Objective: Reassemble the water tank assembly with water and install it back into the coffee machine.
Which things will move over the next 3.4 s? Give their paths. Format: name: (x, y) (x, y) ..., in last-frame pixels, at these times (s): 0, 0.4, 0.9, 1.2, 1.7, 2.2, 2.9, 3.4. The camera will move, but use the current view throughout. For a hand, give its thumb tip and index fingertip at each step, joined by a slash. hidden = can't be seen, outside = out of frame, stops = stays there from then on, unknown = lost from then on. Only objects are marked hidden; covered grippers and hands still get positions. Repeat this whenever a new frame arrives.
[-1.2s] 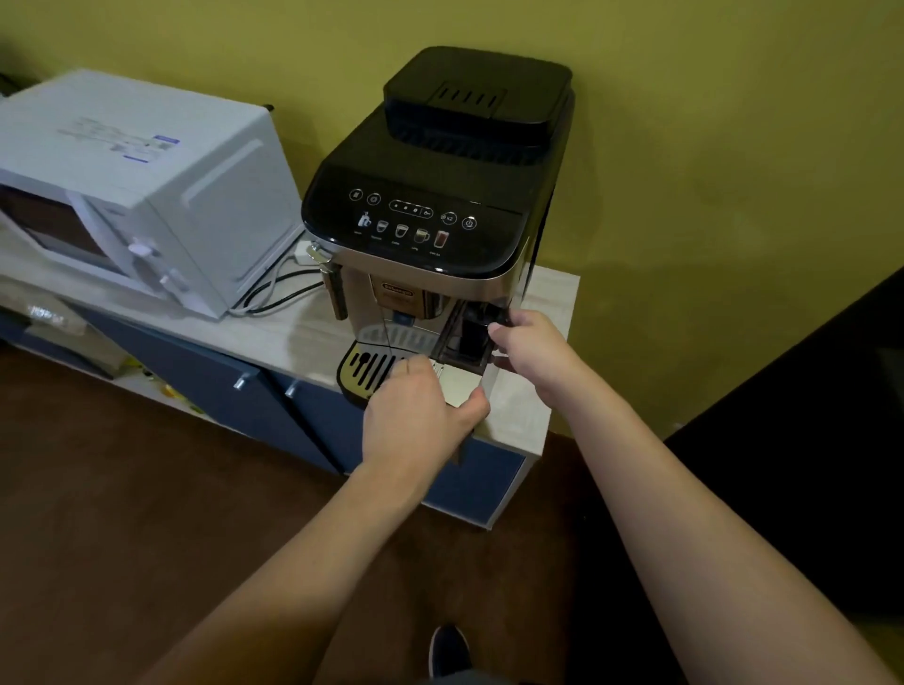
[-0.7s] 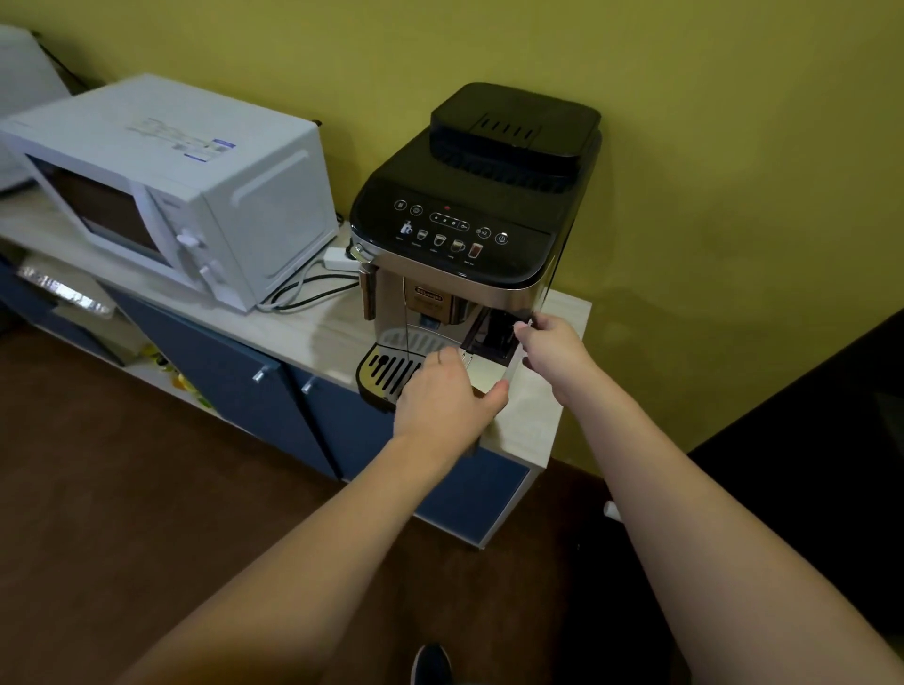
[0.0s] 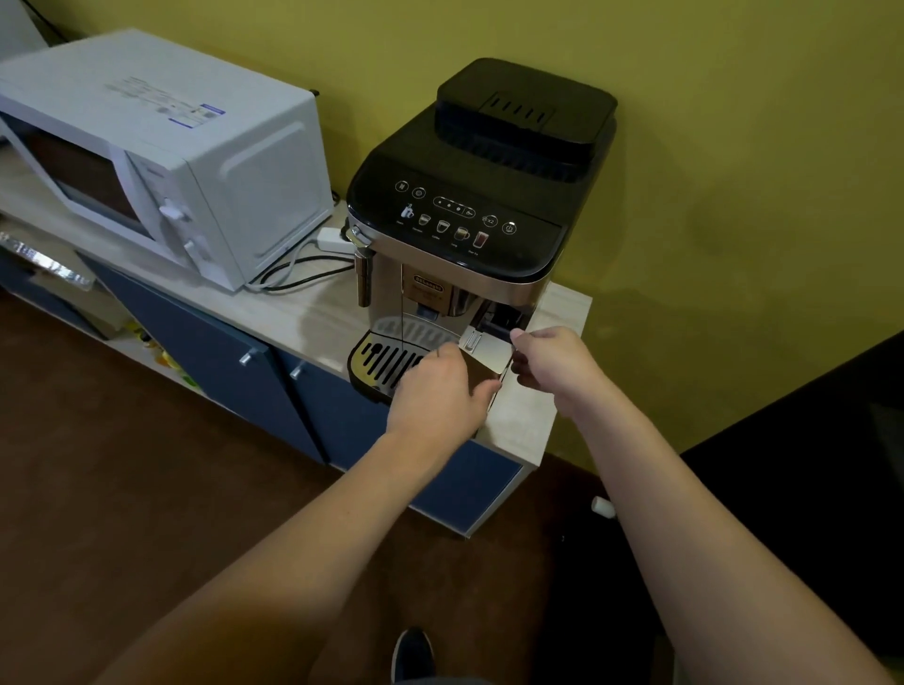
coffee machine water tank: (484, 359) (490, 354) (493, 352) (498, 341) (502, 336) stops
left hand: (497, 375)/(454, 355) (486, 373)/(464, 328) (469, 412)/(466, 334) (474, 407)/(478, 329) (467, 389)/(492, 318) stops
right hand: (512, 329)/(511, 345) (505, 331)/(506, 334) (487, 341)/(538, 295) (496, 326)/(548, 287) (509, 311)/(530, 299) (514, 309)/(533, 300) (510, 309)/(539, 293) (509, 315)/(536, 289)

